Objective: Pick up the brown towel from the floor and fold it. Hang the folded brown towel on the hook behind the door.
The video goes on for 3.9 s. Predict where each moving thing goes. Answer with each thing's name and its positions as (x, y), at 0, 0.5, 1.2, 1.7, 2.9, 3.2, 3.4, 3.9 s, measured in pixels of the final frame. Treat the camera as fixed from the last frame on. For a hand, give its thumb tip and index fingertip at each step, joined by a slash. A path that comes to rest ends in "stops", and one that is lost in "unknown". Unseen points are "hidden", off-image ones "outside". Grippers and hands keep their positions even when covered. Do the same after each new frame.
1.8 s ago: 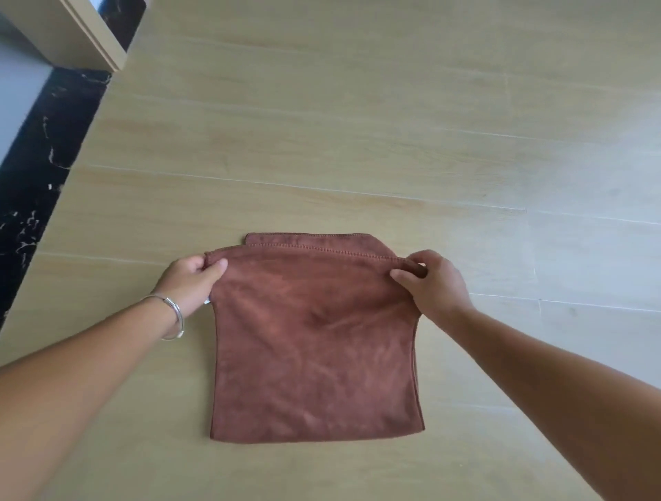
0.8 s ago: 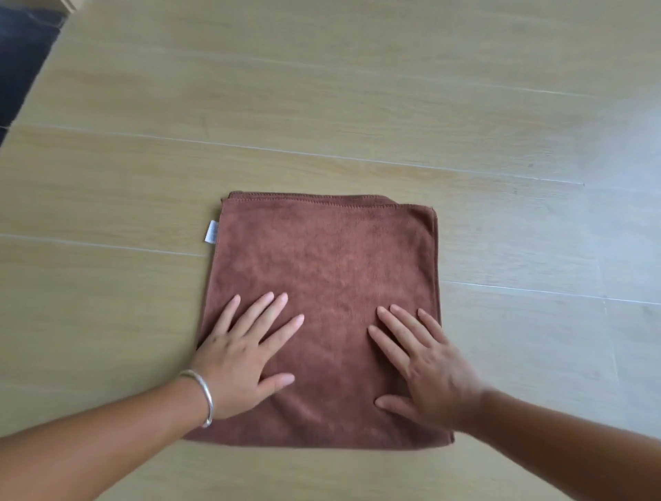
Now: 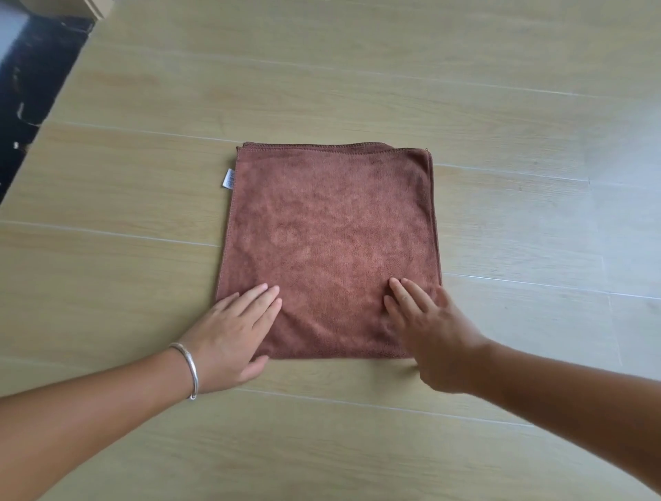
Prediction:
brown towel: (330, 251) (330, 237) hidden hidden hidden hidden hidden hidden
left hand: (255, 370)/(265, 311) (236, 308)/(272, 274) unknown
right hand: (412, 354)/(387, 292) (411, 308)/(394, 300) unknown

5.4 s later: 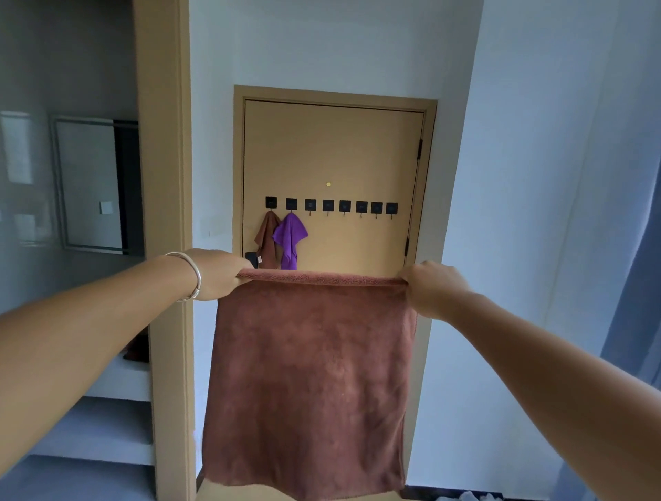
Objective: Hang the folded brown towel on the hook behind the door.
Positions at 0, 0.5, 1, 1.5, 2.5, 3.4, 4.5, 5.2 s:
brown towel: (310, 382) (272, 282) (275, 287) (291, 257) (291, 245) (309, 230) (302, 232) (311, 231)
left hand: (246, 272)/(239, 290) (232, 240)/(227, 251) (243, 237)/(239, 246) (263, 231)/(258, 238) (275, 227)/(273, 231) (289, 216)/(293, 216) (297, 218)/(304, 218) (301, 217)/(304, 220)
right hand: (415, 279)/(399, 289) (350, 243)/(348, 252) (339, 238)/(334, 244) (340, 236)/(335, 242) (332, 230)/(327, 234) (320, 217)/(322, 217) (320, 220)/(318, 219) (320, 223)/(320, 226)

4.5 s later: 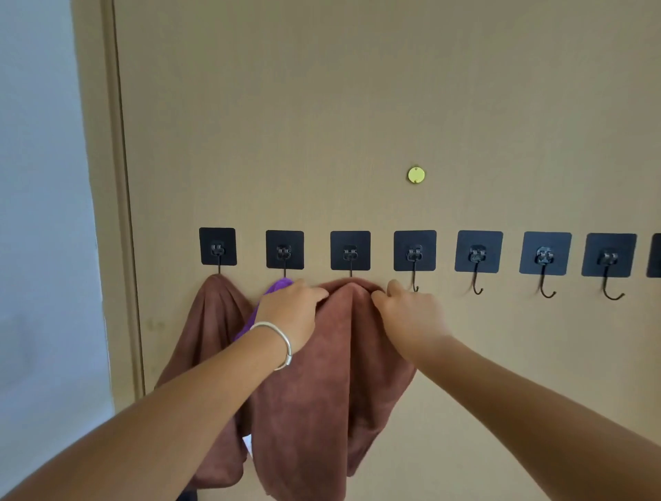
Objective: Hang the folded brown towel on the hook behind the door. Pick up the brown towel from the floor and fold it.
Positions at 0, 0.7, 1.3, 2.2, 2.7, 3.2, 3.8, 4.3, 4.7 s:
brown towel: (325, 377) (368, 386) (397, 375) hidden hidden hidden hidden hidden hidden
left hand: (306, 300)/(330, 296) (320, 307)/(329, 310) (576, 297)/(590, 255) outside unknown
right hand: (388, 305)/(380, 298) (392, 324)/(391, 329) outside unknown

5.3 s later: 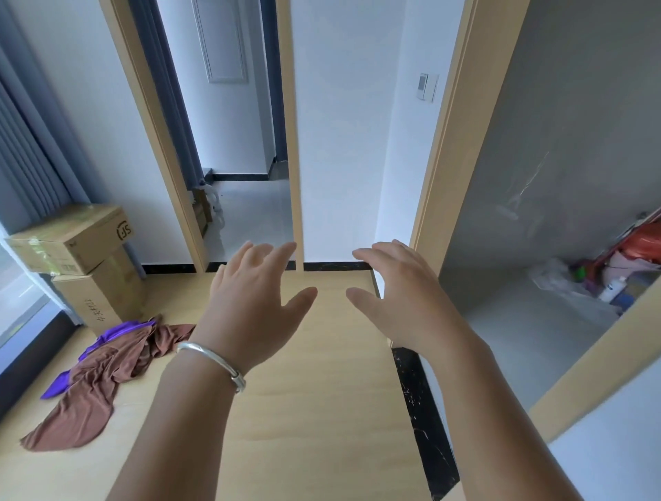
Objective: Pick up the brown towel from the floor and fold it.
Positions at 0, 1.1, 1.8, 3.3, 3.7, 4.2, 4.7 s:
left hand: (316, 283)/(294, 233) (326, 154)/(317, 136) (305, 133)/(296, 119) (151, 164)/(134, 158) (143, 191)/(124, 189) (176, 268)/(162, 272) (198, 333)/(186, 337)
right hand: (349, 284)/(353, 245) (340, 155)/(341, 141) (313, 137)/(312, 128) (165, 157)/(151, 154) (155, 186)/(140, 186) (174, 251)/(160, 256) (198, 309)/(190, 315)

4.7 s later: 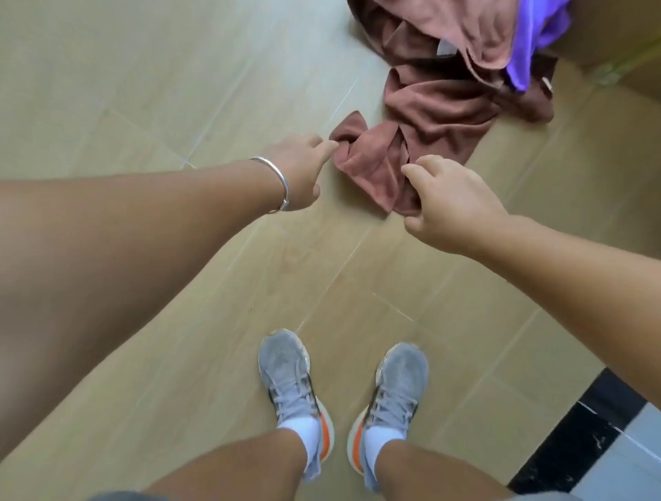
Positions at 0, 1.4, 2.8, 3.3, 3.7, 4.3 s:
brown towel: (418, 132) hidden outside outside hidden outside

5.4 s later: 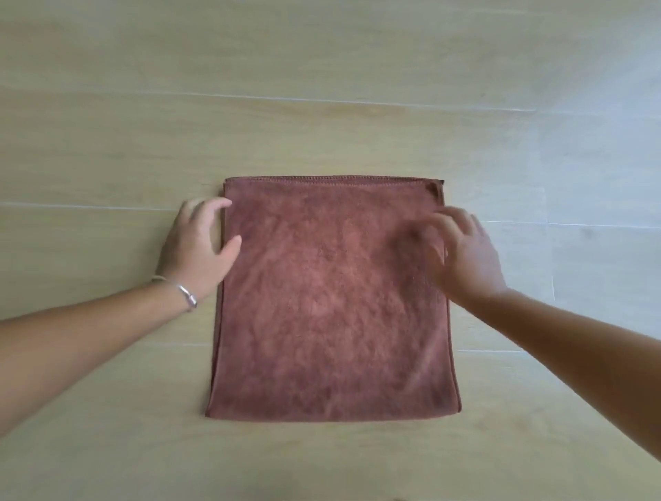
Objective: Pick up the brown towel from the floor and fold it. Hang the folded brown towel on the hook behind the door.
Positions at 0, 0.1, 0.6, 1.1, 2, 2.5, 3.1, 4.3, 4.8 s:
brown towel: (335, 300) (335, 300) (334, 191) (335, 193) hidden hidden hidden hidden hidden
left hand: (237, 234)/(228, 203) (266, 299)/(268, 256) (282, 219)/(285, 180) (254, 274)/(262, 256) unknown
right hand: (431, 244)/(424, 219) (402, 308)/(394, 275) (375, 237)/(376, 191) (407, 268)/(397, 238) unknown

